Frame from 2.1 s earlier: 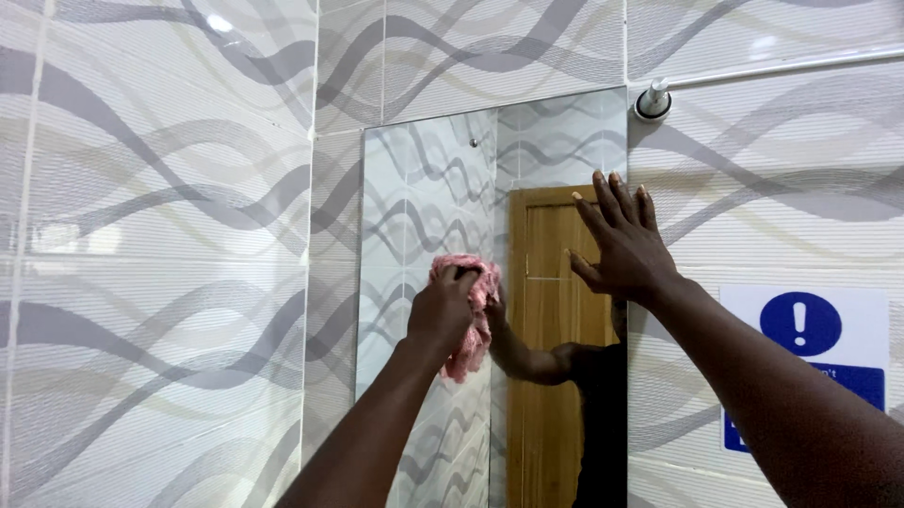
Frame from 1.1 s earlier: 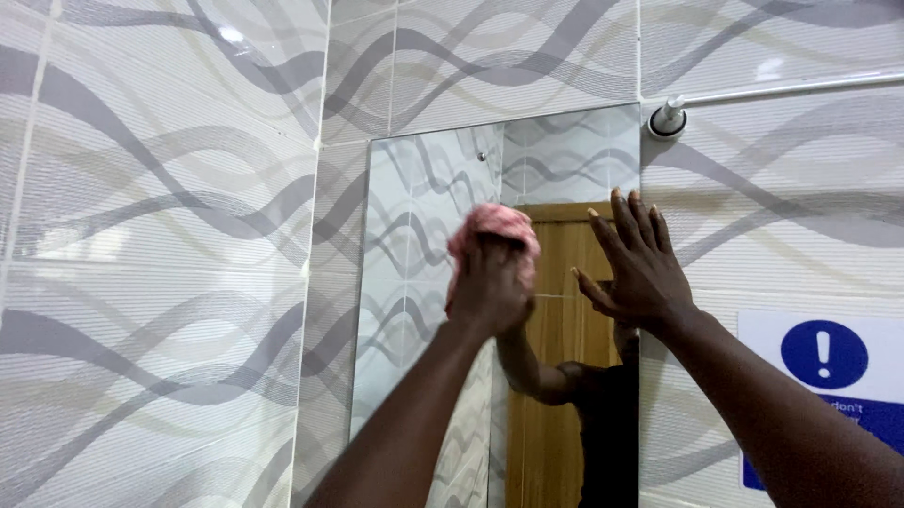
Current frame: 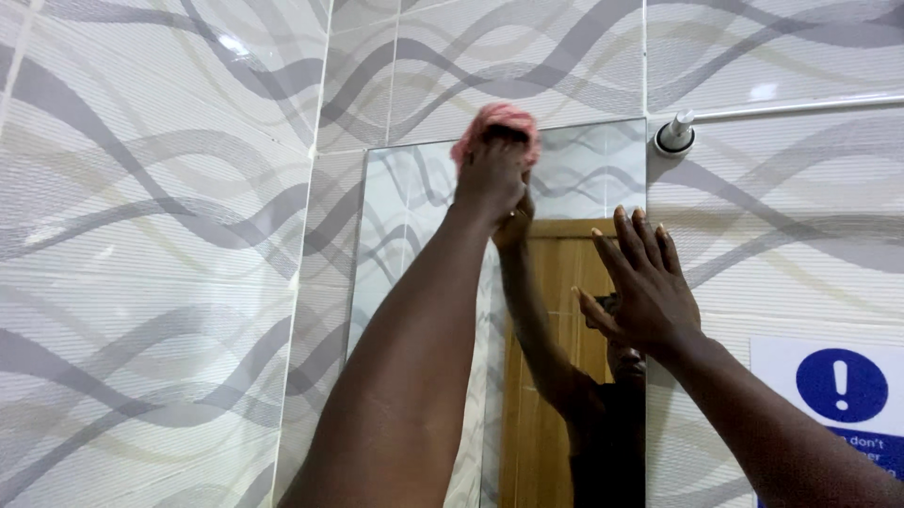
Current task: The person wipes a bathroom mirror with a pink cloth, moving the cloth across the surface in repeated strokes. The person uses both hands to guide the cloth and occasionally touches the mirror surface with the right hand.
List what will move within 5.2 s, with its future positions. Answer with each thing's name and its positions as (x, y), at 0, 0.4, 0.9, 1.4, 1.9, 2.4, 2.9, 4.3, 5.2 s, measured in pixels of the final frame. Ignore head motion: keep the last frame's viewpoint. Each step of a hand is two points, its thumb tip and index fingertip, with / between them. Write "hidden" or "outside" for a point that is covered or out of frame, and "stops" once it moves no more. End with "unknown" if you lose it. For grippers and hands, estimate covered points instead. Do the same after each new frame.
pink cloth: (496, 141) (424, 175) (386, 192) (393, 244) (401, 202) (376, 191) (403, 246) (569, 355) (525, 426)
left hand: (514, 169)/(523, 140) (454, 187)/(441, 164) (410, 195)/(402, 171) (421, 268)/(410, 238) (427, 216)/(421, 193) (405, 192)/(391, 168) (439, 259)/(426, 233) (604, 406)/(612, 371) (543, 481)/(566, 450)
right hand: (579, 296)/(599, 231) (582, 297)/(602, 234) (584, 298)/(604, 235) (584, 296)/(603, 233) (590, 299)/(608, 233) (588, 299)/(607, 236) (586, 295)/(606, 230) (602, 312)/(613, 240) (604, 327)/(620, 253)

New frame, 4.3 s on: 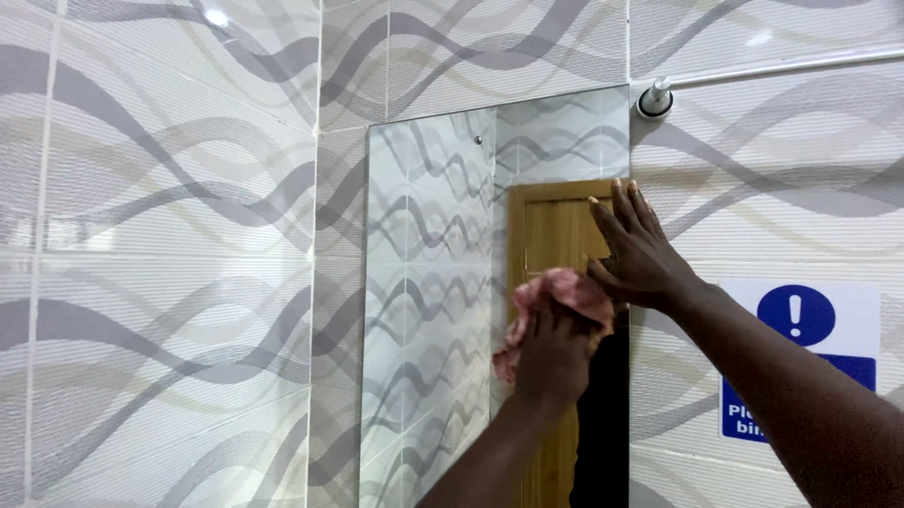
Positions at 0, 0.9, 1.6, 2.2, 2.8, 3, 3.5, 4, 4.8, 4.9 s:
pink cloth: (559, 305) (522, 366) (427, 330) (384, 332) (457, 376) (495, 364) (562, 370) (597, 408) (540, 407) (507, 402)
left hand: (591, 346)/(597, 316) (538, 409)/(557, 383) (451, 344)/(439, 321) (404, 332)/(386, 313) (489, 382)/(465, 357) (527, 394)/(511, 359) (597, 402)/(599, 361) (629, 454)/(639, 432) (561, 445)/(569, 414) (531, 438)/(541, 406)
right hand: (587, 265)/(595, 200) (589, 278)/(603, 212) (589, 287)/(598, 221) (583, 291)/(592, 219) (584, 291)/(601, 212) (585, 291)/(602, 212) (591, 294)/(607, 210) (597, 299)/(612, 214) (598, 300)/(617, 218) (599, 301)/(616, 220)

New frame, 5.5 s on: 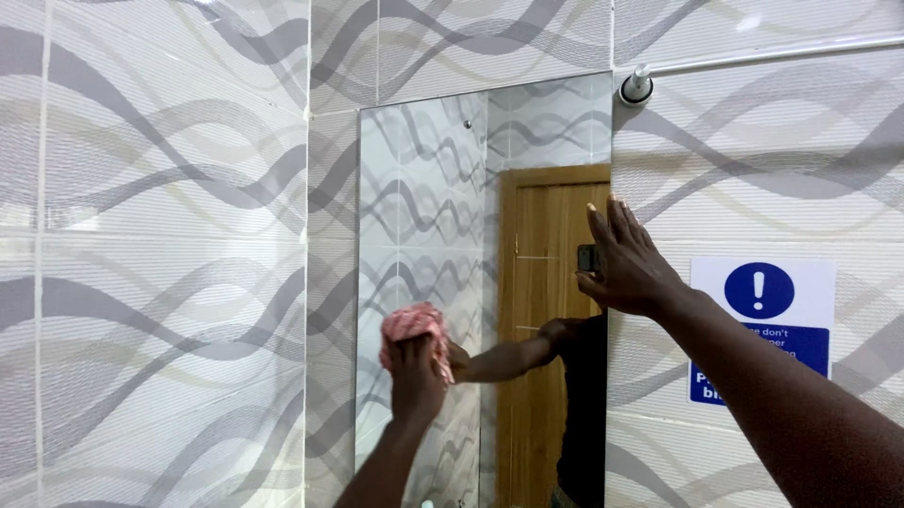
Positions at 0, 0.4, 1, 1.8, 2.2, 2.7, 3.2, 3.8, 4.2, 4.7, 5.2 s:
pink cloth: (415, 336) (381, 369) (438, 370) (487, 347) (472, 341) (576, 358) (493, 338) (531, 323) (456, 302) (424, 303) (414, 303)
left hand: (437, 357)/(431, 328) (394, 359)/(375, 340) (468, 376)/(452, 345) (505, 371)/(513, 348) (501, 357)/(490, 326) (591, 398)/(617, 376) (523, 369)/(517, 336) (547, 367)/(560, 343) (480, 328)/(477, 302) (447, 322)/(441, 299) (437, 323)/(434, 300)

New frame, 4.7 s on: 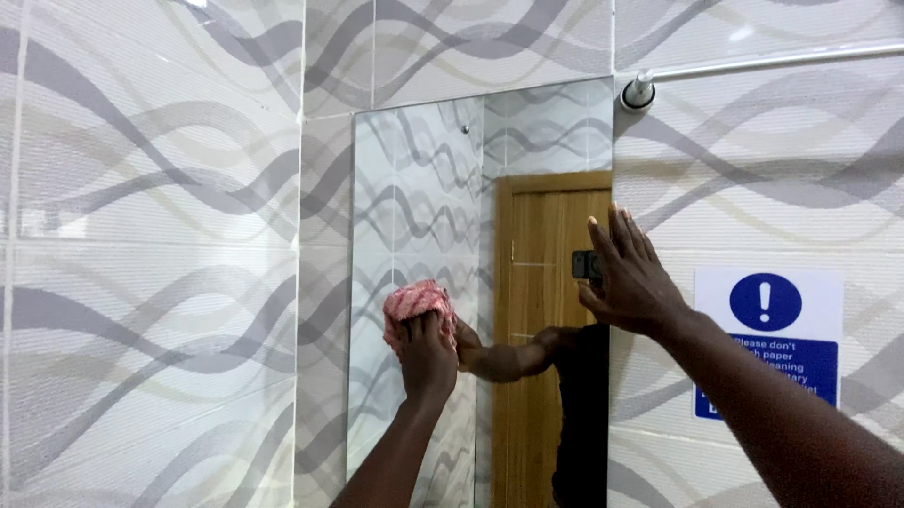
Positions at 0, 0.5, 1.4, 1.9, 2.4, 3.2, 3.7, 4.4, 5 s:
pink cloth: (420, 313) (409, 313) (409, 312) (474, 300) (478, 287) (455, 209) (442, 172) (512, 105) (552, 173)
left hand: (444, 333)/(438, 309) (434, 334)/(430, 311) (433, 334)/(429, 310) (495, 327)/(498, 303) (506, 296)/(509, 273) (467, 201)/(472, 195) (466, 175)/(462, 149) (535, 115)/(550, 92) (585, 203)/(593, 176)
right hand: (581, 289)/(595, 217) (566, 285)/(594, 218) (572, 273)/(597, 211) (571, 270)/(596, 209) (571, 269)/(594, 209) (570, 267)/(594, 209) (566, 267)/(588, 211) (567, 271)/(589, 212) (577, 266)/(604, 206)

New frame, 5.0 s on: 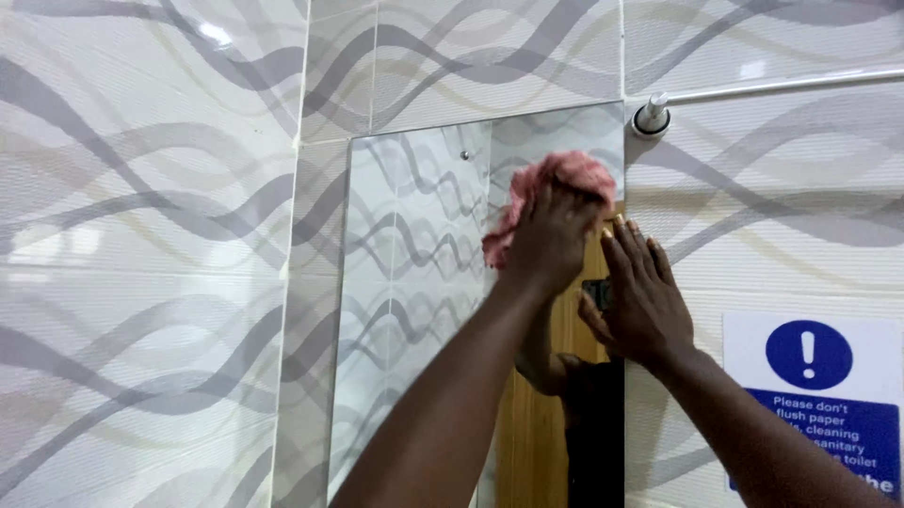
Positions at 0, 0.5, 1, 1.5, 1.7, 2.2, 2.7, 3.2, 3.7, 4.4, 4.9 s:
pink cloth: (554, 195) (507, 275) (453, 329) (391, 372) (382, 362) (365, 346) (364, 355) (361, 403) (354, 489) (365, 495) (386, 491)
left hand: (590, 227)/(599, 199) (535, 305)/(541, 270) (480, 351)/(473, 316) (418, 372)/(403, 348) (409, 372)/(392, 344) (393, 344)/(375, 320) (391, 359)/(370, 334) (386, 403)/(364, 375) (361, 458)/(336, 446) (375, 462)/(342, 458) (390, 461)/(378, 457)
right hand: (581, 296)/(611, 231) (586, 300)/(605, 238) (578, 307)/(604, 237) (584, 361)/(607, 292) (570, 398)/(592, 329) (562, 407)/(592, 342) (562, 397)/(591, 332) (561, 399)/(590, 335) (557, 399)/(587, 334) stops

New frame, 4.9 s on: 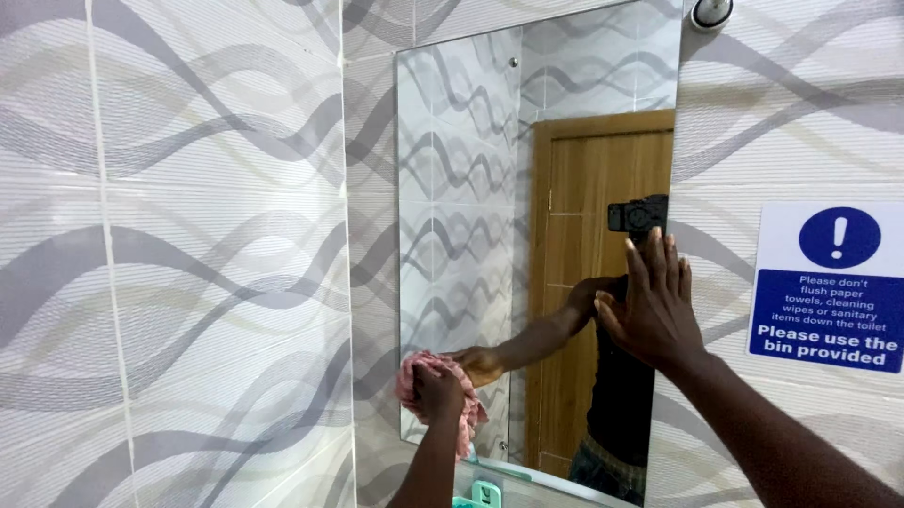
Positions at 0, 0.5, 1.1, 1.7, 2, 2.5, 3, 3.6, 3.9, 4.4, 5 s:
pink cloth: (438, 389) (447, 388) (435, 419) (433, 428) (434, 441) (434, 414) (440, 404) (504, 377) (472, 396) (481, 440) (487, 371)
left hand: (439, 365)/(428, 363) (454, 364)/(440, 359) (444, 392)/(423, 389) (429, 396)/(426, 394) (438, 413)/(419, 404) (445, 381)/(429, 378) (456, 381)/(422, 373) (545, 387)/(515, 356) (498, 384)/(468, 367) (486, 401)/(462, 404) (515, 360)/(484, 344)
right hand: (597, 305)/(633, 242) (591, 348)/(609, 281) (589, 372)/(605, 306) (589, 377)/(608, 315) (584, 377)/(605, 315) (584, 381)/(606, 319) (586, 386)/(607, 323) (575, 395)/(592, 328) stops

